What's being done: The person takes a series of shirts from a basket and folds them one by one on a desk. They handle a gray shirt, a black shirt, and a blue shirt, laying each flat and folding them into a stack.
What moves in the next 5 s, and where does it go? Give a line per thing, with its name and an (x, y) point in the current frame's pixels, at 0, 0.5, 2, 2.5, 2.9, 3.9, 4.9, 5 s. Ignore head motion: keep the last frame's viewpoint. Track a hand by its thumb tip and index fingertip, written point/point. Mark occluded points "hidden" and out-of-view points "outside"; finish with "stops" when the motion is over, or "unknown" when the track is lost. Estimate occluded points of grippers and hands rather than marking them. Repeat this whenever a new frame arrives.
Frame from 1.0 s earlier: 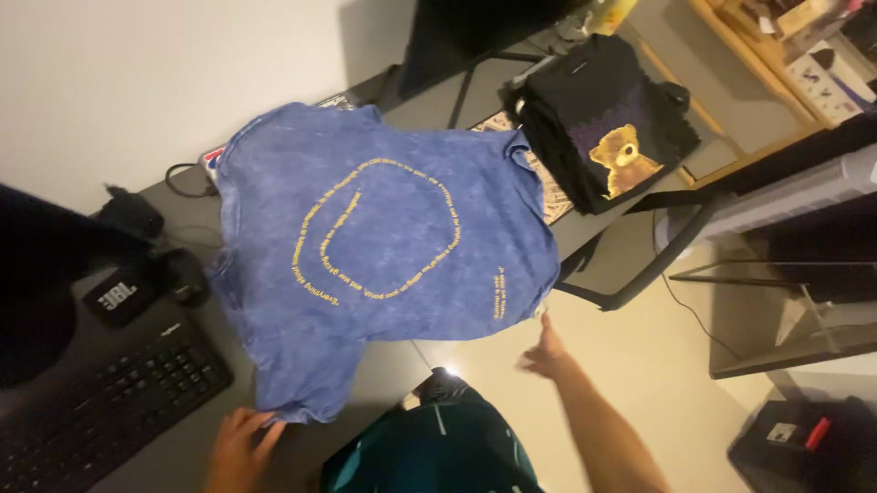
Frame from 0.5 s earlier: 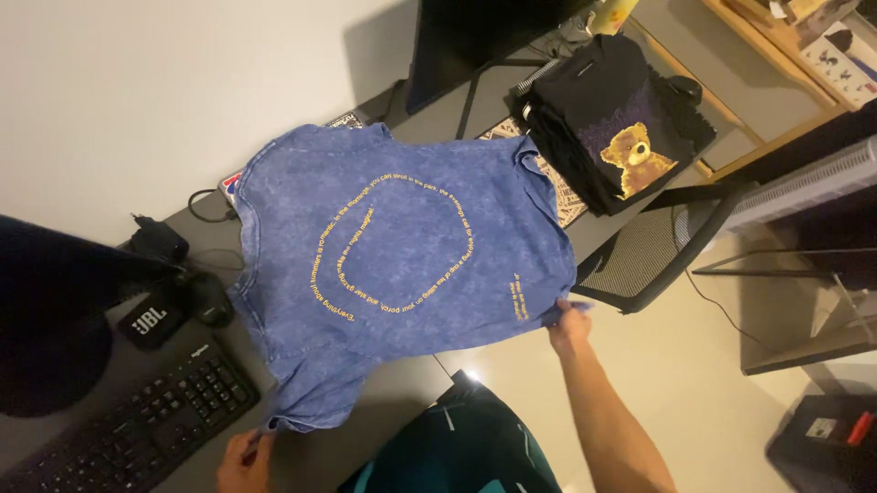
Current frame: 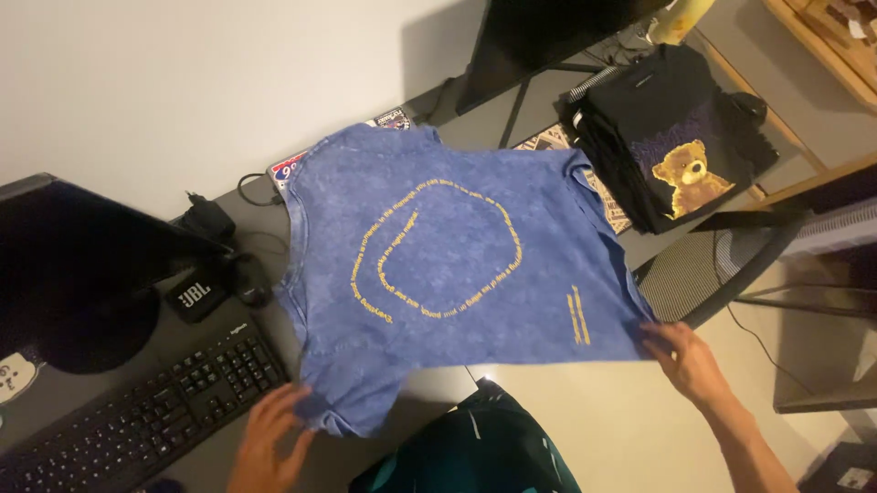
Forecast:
blue T-shirt with yellow lettering: (441, 260) (452, 266) (455, 263) (456, 249) (445, 254) (447, 268) (463, 291) (463, 288)
left hand: (307, 428)/(297, 421) (321, 256)/(322, 269) (352, 261)/(321, 238) (388, 267)/(365, 239) (347, 240)/(332, 227) (310, 284)/(307, 285) (349, 303)/(344, 289) (383, 302)/(357, 268)
right hand: (648, 344)/(648, 328) (645, 265)/(636, 264) (576, 266)/(586, 260) (563, 277)/(576, 269) (569, 185)/(575, 206) (612, 224)/(612, 221) (593, 252)/(607, 262) (599, 246)/(606, 249)

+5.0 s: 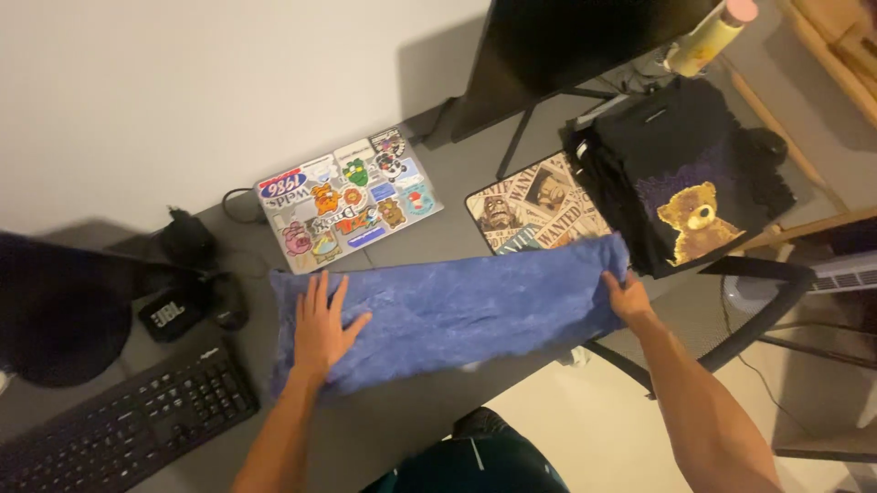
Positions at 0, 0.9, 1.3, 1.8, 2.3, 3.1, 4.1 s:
blue T-shirt with yellow lettering: (455, 310) (367, 315) (363, 311) (368, 313) (294, 327) (651, 277) (679, 178)
left hand: (367, 317)/(343, 278) (293, 296)/(313, 307) (293, 317)/(259, 311) (356, 336)/(309, 308) (330, 330)/(369, 322) (581, 204)/(618, 199) (694, 157)/(692, 115)
right hand: (604, 274)/(611, 278) (370, 313)/(374, 301) (431, 305)/(445, 281) (421, 293)/(461, 265) (353, 373)/(330, 349) (728, 388)/(718, 360) (655, 207)/(700, 173)

